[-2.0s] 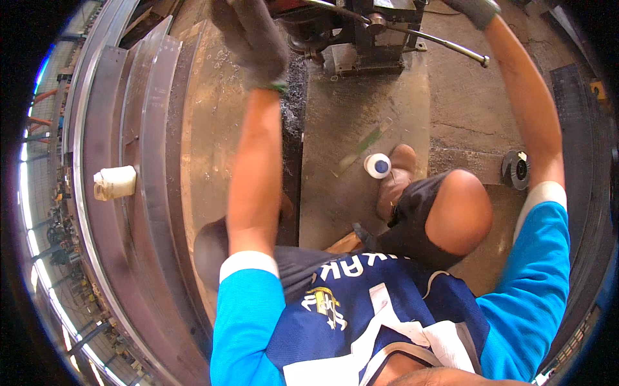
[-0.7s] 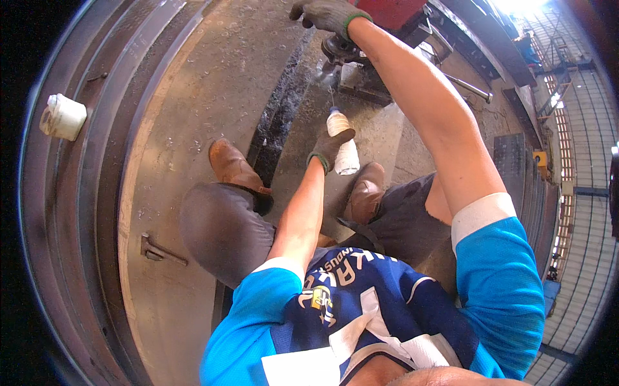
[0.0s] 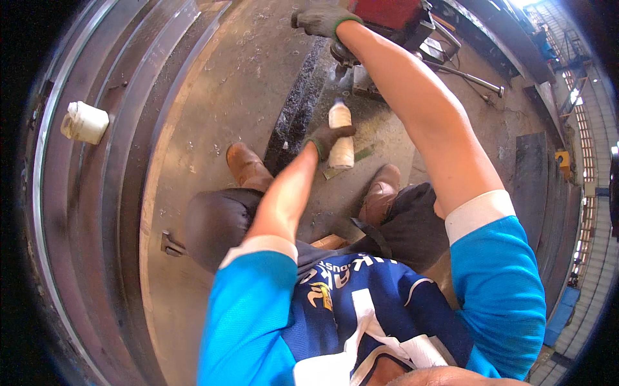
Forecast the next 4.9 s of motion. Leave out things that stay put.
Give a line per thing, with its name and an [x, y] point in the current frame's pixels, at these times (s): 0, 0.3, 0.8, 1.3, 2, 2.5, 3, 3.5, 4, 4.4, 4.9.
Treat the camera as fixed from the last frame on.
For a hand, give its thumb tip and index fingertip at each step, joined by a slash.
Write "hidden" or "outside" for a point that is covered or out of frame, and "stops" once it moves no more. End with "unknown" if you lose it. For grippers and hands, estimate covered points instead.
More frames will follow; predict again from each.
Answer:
white plastic bottle with blue cap: [340, 134] [301, 116] [282, 125] [284, 124] [297, 116] [292, 128] stops
left hand: [354, 131]/[348, 129] [319, 115]/[312, 115] [302, 127]/[292, 122] [306, 123]/[292, 122] [308, 116]/[305, 104] [307, 128]/[301, 124] [308, 127]/[304, 122] [312, 128]/[305, 131] [315, 124]/[307, 125] stops
right hand: [299, 24]/[296, 19] [307, 23]/[298, 20] [312, 26]/[301, 20] [303, 31]/[300, 23] [294, 37]/[295, 34] [297, 37]/[300, 33] [297, 38]/[301, 35] [316, 37]/[306, 32] [313, 37]/[305, 30] [313, 36]/[304, 33] [319, 39]/[305, 33]

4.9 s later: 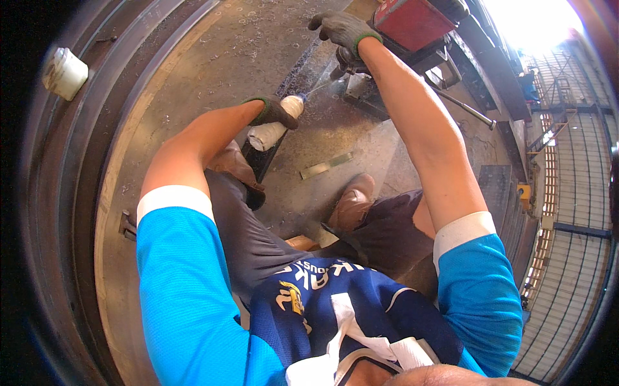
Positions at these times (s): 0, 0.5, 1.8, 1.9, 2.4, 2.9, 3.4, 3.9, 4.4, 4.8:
right hand: [327, 34]/[313, 25] [326, 35]/[313, 27] [317, 33]/[306, 28] [318, 33]/[306, 27] [314, 36]/[305, 29] [312, 36]/[304, 30] [306, 34]/[306, 30] [317, 39]/[305, 30] [315, 39]/[307, 31] [308, 38]/[301, 32]

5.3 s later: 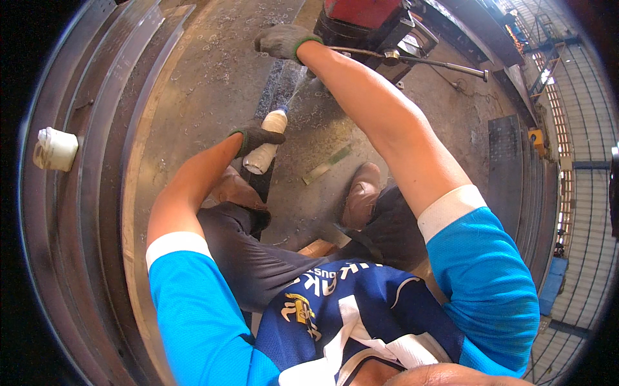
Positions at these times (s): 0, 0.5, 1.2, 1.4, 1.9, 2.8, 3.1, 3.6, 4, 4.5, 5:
right hand: [267, 49]/[260, 46] [270, 47]/[260, 44] [261, 49]/[259, 47] [262, 50]/[260, 47] [272, 50]/[263, 47] [278, 55]/[268, 52] [276, 55]/[265, 50] [270, 54]/[267, 50] [296, 64]/[272, 54] [285, 55]/[271, 54] [283, 57]/[270, 54]

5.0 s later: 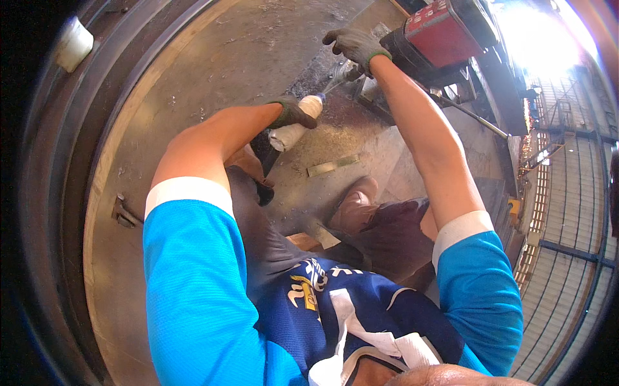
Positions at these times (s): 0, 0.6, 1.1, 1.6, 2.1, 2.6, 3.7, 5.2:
right hand: [341, 49]/[329, 41] [336, 45]/[322, 40] [334, 47]/[321, 40] [330, 49]/[321, 42] [332, 51]/[321, 43] [327, 51]/[319, 44] [330, 54]/[319, 45] [330, 56]/[320, 47]

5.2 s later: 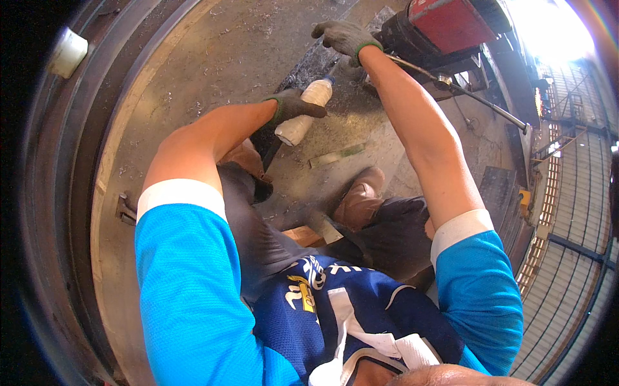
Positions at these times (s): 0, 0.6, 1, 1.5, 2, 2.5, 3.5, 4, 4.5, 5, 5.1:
white plastic bottle with blue cap: [304, 112] [297, 117] [298, 117] [298, 117] [301, 115] [301, 120] [288, 129] [292, 129] [289, 127] [312, 107] [313, 104]
metal drill feed lever: [444, 82] [444, 82] [443, 82] [444, 81] [442, 81] [434, 77] [429, 77] [431, 77] [433, 76] [401, 63] [392, 55]
left hand: [320, 114]/[306, 106] [325, 114]/[310, 105] [317, 120]/[301, 109] [315, 120]/[298, 113] [319, 118]/[308, 106] [321, 117]/[315, 106] [307, 118]/[305, 115] [312, 115]/[309, 110] [307, 119]/[302, 116] [328, 114]/[317, 100] [330, 110]/[316, 94]
right hand: [330, 42]/[320, 33] [327, 42]/[315, 33] [327, 43]/[316, 35] [326, 45]/[316, 36] [320, 43]/[312, 35] [299, 38]/[303, 34] [295, 38]/[297, 34] unknown

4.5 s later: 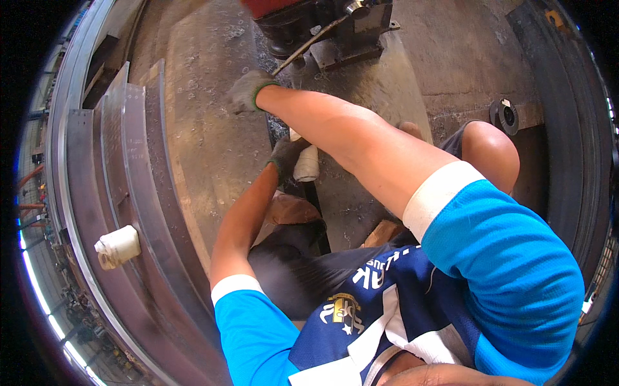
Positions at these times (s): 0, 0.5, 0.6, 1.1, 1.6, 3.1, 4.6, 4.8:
white plastic bottle with blue cap: [305, 156] [299, 135] [296, 133] [353, 93] [359, 109] [358, 116] stops
flat green strip: [361, 140] [361, 140] [361, 140] [355, 142] [351, 143] [261, 149] [342, 164] [346, 174]
metal drill feed lever: [356, 7] [316, 35] [298, 44] [327, 21] stops
left hand: [310, 140]/[307, 138] [312, 131]/[300, 123] [310, 127]/[294, 121] [357, 92]/[335, 87] [340, 161]/[331, 150] [270, 168]/[263, 166] [345, 184]/[333, 182] [292, 135]/[257, 141]
right hand: [238, 108]/[239, 101] [231, 93]/[216, 91] [254, 80]/[236, 76] [354, 94]/[348, 91] [363, 112]/[355, 105] [364, 120]/[360, 115] [361, 112]/[360, 104] [364, 109]/[363, 109]

